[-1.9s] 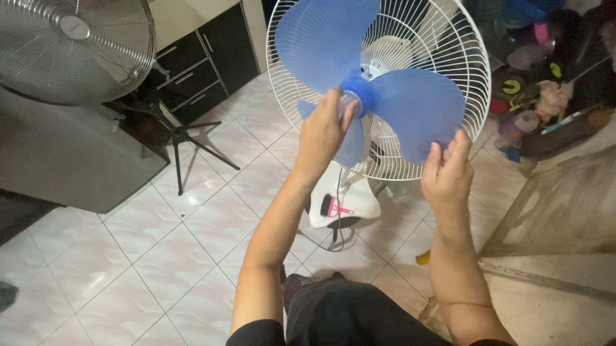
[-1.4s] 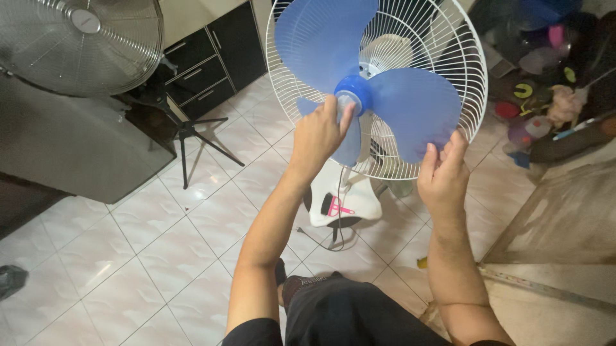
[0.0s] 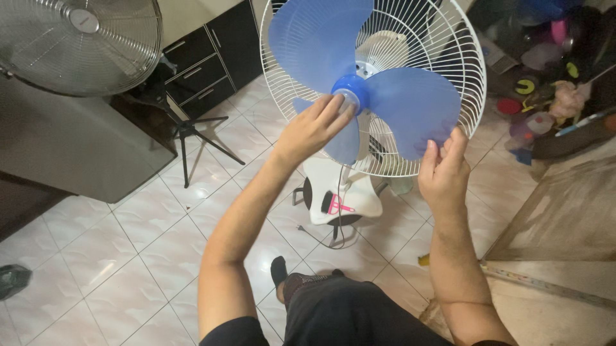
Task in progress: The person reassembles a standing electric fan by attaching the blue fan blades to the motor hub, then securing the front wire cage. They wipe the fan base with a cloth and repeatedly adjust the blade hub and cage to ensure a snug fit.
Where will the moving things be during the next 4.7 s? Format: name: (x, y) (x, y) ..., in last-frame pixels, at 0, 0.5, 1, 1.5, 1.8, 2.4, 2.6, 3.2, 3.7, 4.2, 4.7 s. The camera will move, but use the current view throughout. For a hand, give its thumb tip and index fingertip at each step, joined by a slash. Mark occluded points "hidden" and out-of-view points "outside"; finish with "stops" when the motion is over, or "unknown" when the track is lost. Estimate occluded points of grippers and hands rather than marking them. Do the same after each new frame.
blue three-blade fan propeller: (351, 89) (358, 87) (355, 89) (360, 88) (359, 88) (356, 90) (356, 90) (356, 88) (348, 91) (368, 97) (356, 92)
left hand: (337, 118)/(349, 104) (333, 88)/(345, 127) (332, 129)/(375, 128) (339, 112)/(354, 104) (351, 92)/(340, 105) (335, 120)/(360, 98) (332, 117)/(353, 96) (353, 108)/(329, 100) (354, 118)/(338, 105) (354, 117)/(333, 105) (344, 118)/(346, 103)
right hand: (432, 144)/(449, 124) (435, 141)/(453, 122) (435, 142)/(453, 125) (437, 146)/(456, 127) (439, 145)/(457, 128) (439, 141)/(470, 114) (433, 141)/(479, 112) (417, 159)/(421, 158) (446, 103)/(455, 72) (376, 175)/(386, 165) (453, 121)/(461, 114)

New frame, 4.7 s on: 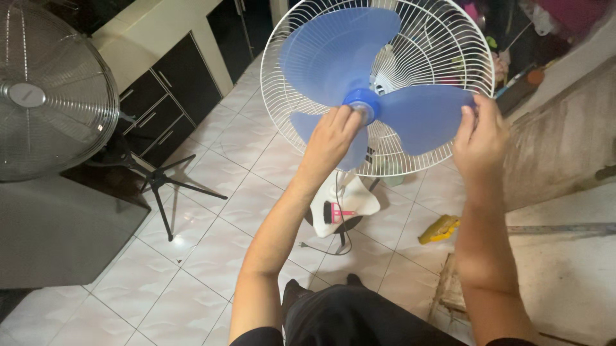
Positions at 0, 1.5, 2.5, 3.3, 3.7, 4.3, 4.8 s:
left hand: (359, 128)/(358, 113) (343, 108)/(352, 121) (363, 123)/(348, 104) (351, 130)/(362, 113) (355, 107)/(344, 121) (345, 132)/(359, 120) (359, 135)/(337, 146)
right hand: (467, 107)/(473, 99) (465, 120)/(480, 100) (416, 159)/(425, 144) (388, 153)/(399, 137) (390, 154)/(394, 148) (401, 146)/(404, 139) (404, 147)/(406, 139)

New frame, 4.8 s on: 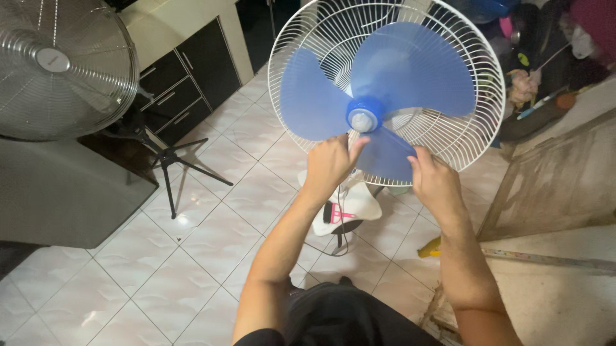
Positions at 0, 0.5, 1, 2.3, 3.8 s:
left hand: (368, 140)/(344, 149) (351, 132)/(355, 130) (367, 111)/(342, 121) (368, 128)/(350, 112) (365, 117)/(346, 131)
right hand: (411, 159)/(415, 151) (408, 157)/(411, 148) (405, 157)/(409, 149) (386, 178)/(398, 162) (414, 177)/(421, 165)

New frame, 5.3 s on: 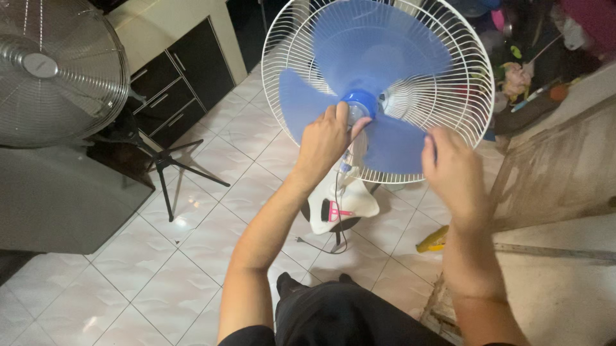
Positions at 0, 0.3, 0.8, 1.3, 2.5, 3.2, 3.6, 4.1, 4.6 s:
blue three-blade fan propeller: (360, 102) (365, 104) (360, 104) (364, 104) (366, 99) (368, 99) (386, 98) (378, 101) (379, 104)
pale grey hub cap nut: (356, 114) (362, 116) (357, 116) (362, 115) (362, 111) (368, 111) (390, 109) (381, 112) (381, 116)
white standing fan with rear wire cage: (377, 84) (377, 84) (377, 84) (377, 84) (377, 84) (380, 77) (383, 71) (387, 78) (387, 78)
left hand: (370, 120)/(340, 119) (370, 114)/(347, 127) (370, 127)/(341, 123) (366, 125)/(345, 118) (364, 121)/(349, 111) (353, 123)/(362, 110) (376, 128)/(386, 103) (375, 127)/(373, 112) (367, 136)/(398, 117)
right hand: (427, 139)/(428, 134) (371, 166)/(377, 167) (374, 172)/(373, 160) (394, 148)/(395, 147) (492, 154)/(503, 140) (467, 131)/(472, 109) (476, 89)/(472, 75) (470, 112)/(480, 87) (410, 176)/(406, 168)

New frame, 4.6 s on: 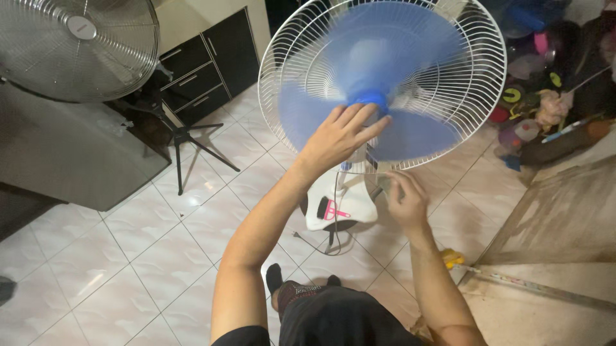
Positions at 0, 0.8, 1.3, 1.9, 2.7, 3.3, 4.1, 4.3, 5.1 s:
blue three-blade fan propeller: (369, 101) (368, 96) (369, 97) (366, 98) (368, 103) (370, 102) (387, 87) (383, 87) (373, 85)
pale grey hub cap nut: (368, 112) (367, 108) (367, 109) (364, 110) (367, 113) (369, 112) (370, 100) stops
left hand: (354, 132)/(385, 117) (365, 116)/(364, 106) (361, 116)/(350, 114) (373, 116)/(348, 111) (337, 120)/(320, 103) (383, 121)/(359, 114) (379, 99)/(353, 98) (375, 100)/(351, 100) (375, 103)/(353, 102)
right hand: (394, 180)/(392, 171) (426, 135)/(447, 112) (427, 97)/(437, 79) (428, 132)/(427, 130) (431, 138)/(446, 116) (428, 154)/(443, 133) (450, 105)/(451, 97) (444, 116)/(442, 110) (408, 161)/(406, 143)

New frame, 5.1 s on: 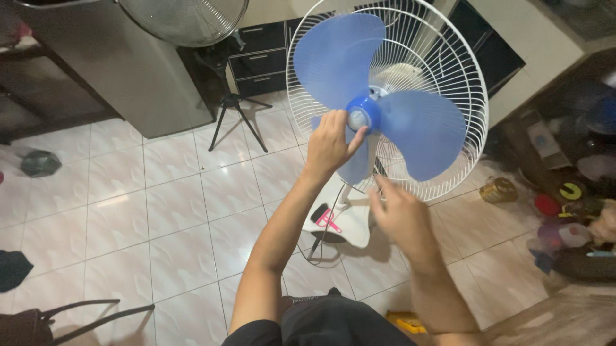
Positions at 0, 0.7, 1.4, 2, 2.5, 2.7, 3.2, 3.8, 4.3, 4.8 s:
blue three-blade fan propeller: (365, 111) (373, 118) (369, 116) (375, 115) (372, 112) (370, 110) (367, 113) (369, 115) (362, 119) (366, 124)
pale grey hub cap nut: (358, 119) (366, 127) (363, 125) (367, 124) (365, 122) (365, 122) (363, 122) (362, 124) (362, 129) (365, 134)
left hand: (365, 128)/(346, 119) (370, 141)/(347, 129) (372, 134)/(353, 121) (377, 122)/(357, 126) (374, 127)/(354, 119) (376, 127)/(355, 120) (373, 129)/(354, 123) (374, 129)/(352, 127) (370, 137)/(352, 127) (361, 136)/(347, 130)
right hand: (374, 193)/(380, 177) (368, 209)/(369, 200) (409, 151)/(415, 140) (402, 160)/(403, 152) (391, 173)/(396, 162) (410, 136)/(414, 113) (411, 138)/(417, 126) (402, 162)/(402, 157) (396, 167)/(399, 152) (432, 163)/(436, 151)

